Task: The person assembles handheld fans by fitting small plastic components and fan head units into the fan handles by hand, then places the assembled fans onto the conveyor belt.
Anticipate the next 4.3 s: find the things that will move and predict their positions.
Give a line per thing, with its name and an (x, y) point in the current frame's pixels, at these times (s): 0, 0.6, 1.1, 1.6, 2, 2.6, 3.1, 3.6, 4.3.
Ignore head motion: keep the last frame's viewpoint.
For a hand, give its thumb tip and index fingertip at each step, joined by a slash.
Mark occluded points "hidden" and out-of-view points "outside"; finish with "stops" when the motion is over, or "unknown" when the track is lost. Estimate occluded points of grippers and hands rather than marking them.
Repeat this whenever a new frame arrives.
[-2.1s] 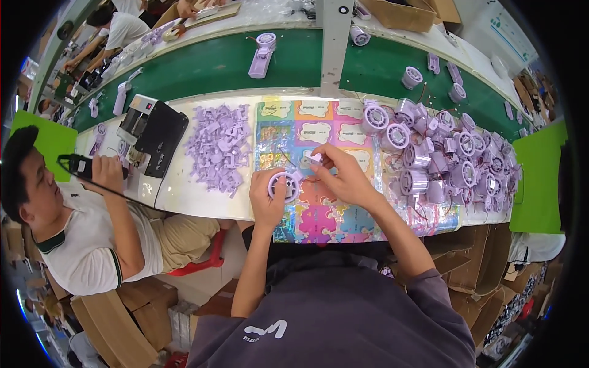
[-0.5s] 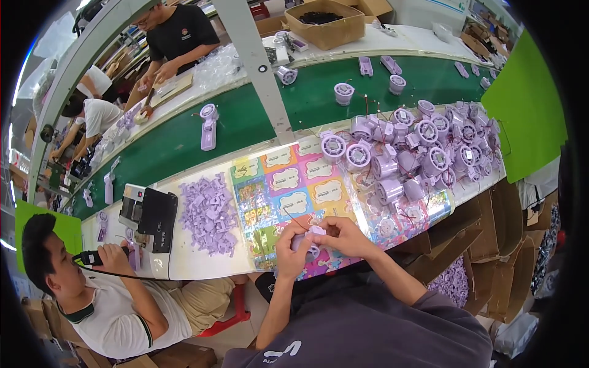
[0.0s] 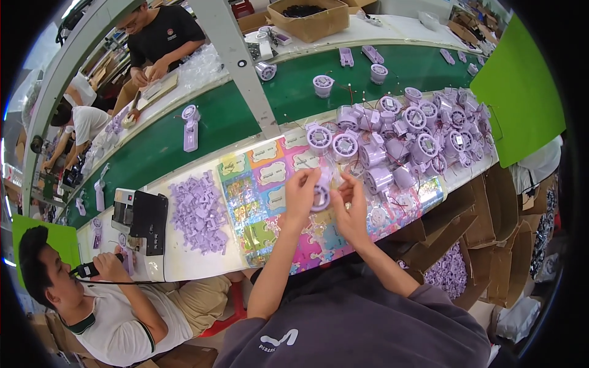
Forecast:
purple fan head: (318, 196) (337, 173) stops
purple fan head: (266, 71) (266, 71) (257, 71) (214, 120) (260, 238) (245, 239) (248, 232) (266, 245) (273, 249)
small purple hinge clip: hidden hidden hidden hidden hidden (218, 186) (268, 216) (277, 226) (284, 231)
left hand: (316, 171)/(317, 175) (236, 112)/(234, 110) (256, 87)/(252, 71) (206, 128)/(202, 126) (256, 230)/(260, 222) (240, 228)/(251, 218) (241, 221)/(254, 215) (267, 232)/(266, 224) (279, 236)/(278, 231)
right hand: (329, 195)/(339, 177) (333, 212)/(337, 202) (329, 218)/(332, 213) (332, 211)/(336, 208) (285, 206)/(284, 201) (226, 193)/(217, 179) (278, 218)/(264, 214) (283, 227)/(278, 211) (286, 237)/(283, 228)

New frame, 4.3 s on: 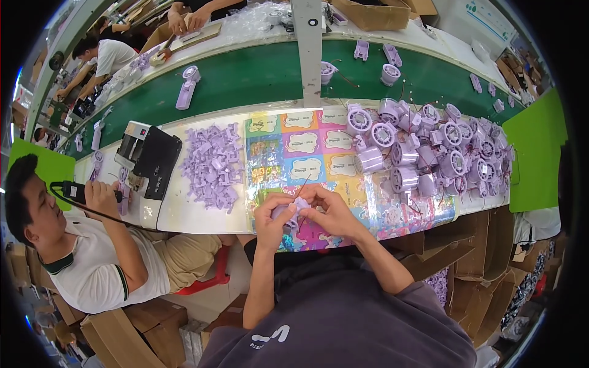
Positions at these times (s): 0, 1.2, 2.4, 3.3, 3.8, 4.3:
purple fan head: (289, 219) (330, 206) (381, 204) (384, 190) stops
purple fan head: (327, 72) (327, 72) (291, 77) (298, 199) (291, 193) (282, 186)
small purple hinge clip: (300, 203) (334, 186) (389, 183) (387, 174) stops
small purple hinge clip: hidden hidden hidden hidden (246, 142) (293, 162)
left hand: (293, 207)/(293, 202) (328, 204)/(322, 180) (295, 88)/(287, 72) (313, 203)/(302, 181) (308, 195)/(291, 176) (304, 187)/(276, 172)
right hand: (301, 210)/(299, 201) (317, 215)/(341, 182) (365, 206)/(392, 191) (256, 157)/(248, 149) (251, 148)/(251, 133) (287, 170)/(293, 155)

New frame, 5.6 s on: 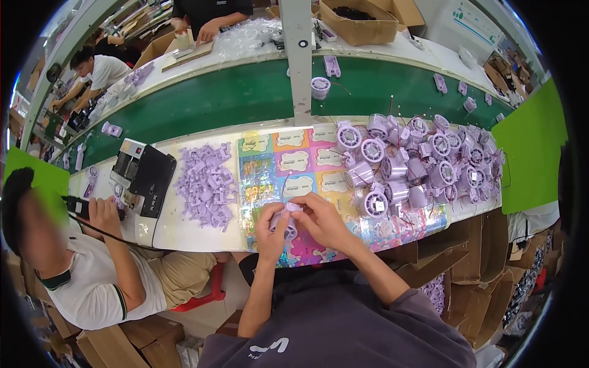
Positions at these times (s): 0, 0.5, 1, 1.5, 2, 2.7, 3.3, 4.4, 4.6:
purple fan head: (284, 226) (275, 236) (255, 189) (256, 188) (256, 187) (282, 200) (282, 197) (311, 222) (313, 218)
purple fan head: (320, 87) (320, 87) (320, 87) (320, 87) (320, 87) (320, 87) (244, 89) (313, 149) (315, 151)
purple fan handle shell: (322, 65) (322, 65) (322, 65) (289, 69) (276, 74) (247, 148) (253, 150) stops
purple fan handle shell: (331, 65) (331, 65) (331, 65) (331, 65) (296, 64) (267, 141) (276, 147) stops
small purple hinge clip: (293, 208) (281, 218) (258, 167) hidden hidden (272, 179) (270, 178) hidden hidden
left hand: (287, 213)/(284, 208) (274, 220)/(273, 219) (231, 117)/(229, 113) (292, 63)/(282, 69) (268, 69)/(260, 72) (247, 150)/(237, 146) (243, 101)/(237, 83) (299, 174)/(314, 159) (251, 151)/(265, 138)
right hand: (296, 214)/(292, 201) (281, 219)/(277, 211) (259, 163)/(258, 159) (248, 174)/(248, 167) (254, 169)/(254, 163) (269, 170)/(261, 171) (268, 170)/(259, 171) (295, 202)/(295, 200) (296, 194)/(302, 189)

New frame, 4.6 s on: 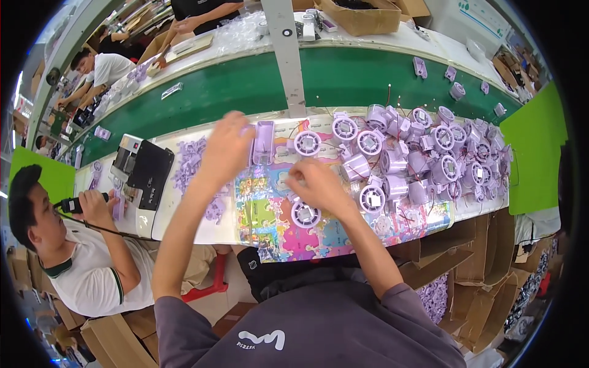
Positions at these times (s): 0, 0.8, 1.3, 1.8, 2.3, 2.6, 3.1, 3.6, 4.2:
purple fan head: (306, 213) (320, 221) (322, 200) (324, 202) (319, 200) (321, 205) (338, 218) (330, 206) (257, 129)
purple fan handle shell: (248, 145) (256, 175) (286, 197) (287, 203) (278, 211) (279, 215) (286, 223) (295, 212) (241, 159)
small purple hinge clip: hidden (302, 217) (302, 198) (302, 200) (294, 205) (295, 207) (304, 216) (309, 207) hidden
left hand: (242, 145)/(255, 132) (255, 186)/(259, 164) (285, 214)/(289, 183) (299, 210)/(300, 194) (290, 209)/(291, 198) (288, 211)/(293, 200) (296, 220)/(302, 207) (307, 222)/(307, 198) (251, 158)/(249, 153)
right hand: (288, 188)/(294, 183) (322, 232)/(311, 207) (323, 211)/(309, 194) (330, 214)/(310, 200) (317, 216)/(301, 207) (323, 221)/(301, 203) (331, 237)/(316, 220) (335, 227)/(321, 208) (302, 174)/(296, 136)

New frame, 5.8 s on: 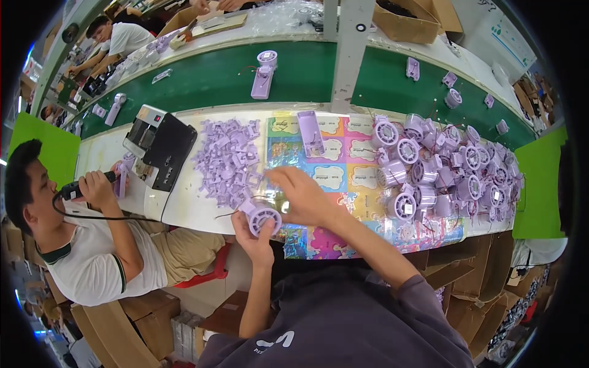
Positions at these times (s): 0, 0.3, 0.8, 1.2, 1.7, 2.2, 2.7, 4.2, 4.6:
purple fan head: (263, 221) (251, 219) (252, 224) (293, 227) (310, 237) (320, 233) (334, 212) (350, 200) (349, 202)
purple fan handle shell: (310, 133) (310, 133) (310, 133) (310, 133) (310, 133) (310, 133) (313, 129) (313, 197) (313, 196)
small purple hinge clip: hidden (255, 178) (287, 163) (302, 204) (321, 214) (328, 212) (336, 198) (322, 198) (322, 194)
left hand: (271, 219)/(248, 205) (256, 217)/(233, 203) (257, 219)/(238, 210) (302, 229)/(286, 207) (311, 221)/(309, 212) (317, 215)/(315, 212) (303, 159)/(320, 144) (313, 212)/(318, 187) (314, 207)/(314, 187)
right hand: (276, 212)/(267, 173) (264, 197)/(256, 171) (287, 174)/(284, 158) (303, 211)/(296, 198) (319, 221)/(318, 209) (330, 217)/(332, 208) (322, 221)/(341, 195) (332, 215)/(348, 181) (337, 214)/(347, 182)

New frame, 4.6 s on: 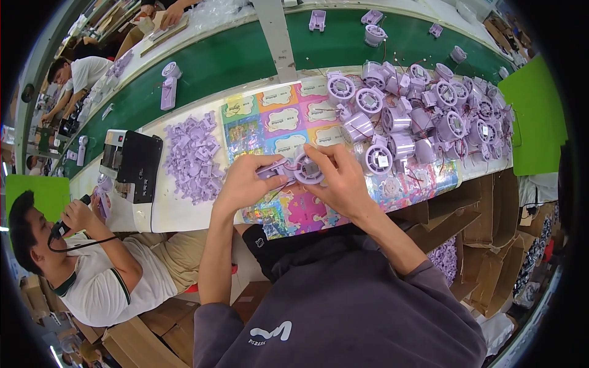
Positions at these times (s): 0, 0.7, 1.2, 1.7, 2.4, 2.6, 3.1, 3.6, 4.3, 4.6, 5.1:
purple fan head: (309, 167) (217, 58) (199, 56) stops
purple fan head: (341, 87) (341, 87) (341, 87) (341, 87) (341, 87) (341, 87) (338, 85) (325, 96) (315, 162) (315, 172) (221, 42)
purple fan handle shell: (271, 170) (209, 80) (212, 64) stops
purple fan handle shell: (318, 19) (318, 19) (318, 19) (318, 19) (265, 38) (274, 39) (309, 156) (276, 175) (276, 186) (279, 188) (187, 76)
left hand: (284, 181)/(281, 161) (210, 74)/(205, 79) (213, 61)/(203, 56) (282, 34)/(306, 18) (245, 63)/(247, 46) (244, 91)/(232, 72) (307, 173)/(294, 148) (292, 188)/(275, 168) (299, 195)/(289, 167) (301, 190)/(298, 171) (217, 63)/(213, 71)
right hand: (308, 183)/(306, 148) (297, 169)/(296, 161) (299, 169)/(299, 161) (297, 171)/(301, 165) (291, 171)/(294, 165) (298, 165)/(300, 160) (330, 95)/(342, 73) (333, 113)/(322, 82) (327, 180)/(303, 174) (322, 189)/(304, 179) (258, 161)/(257, 123)

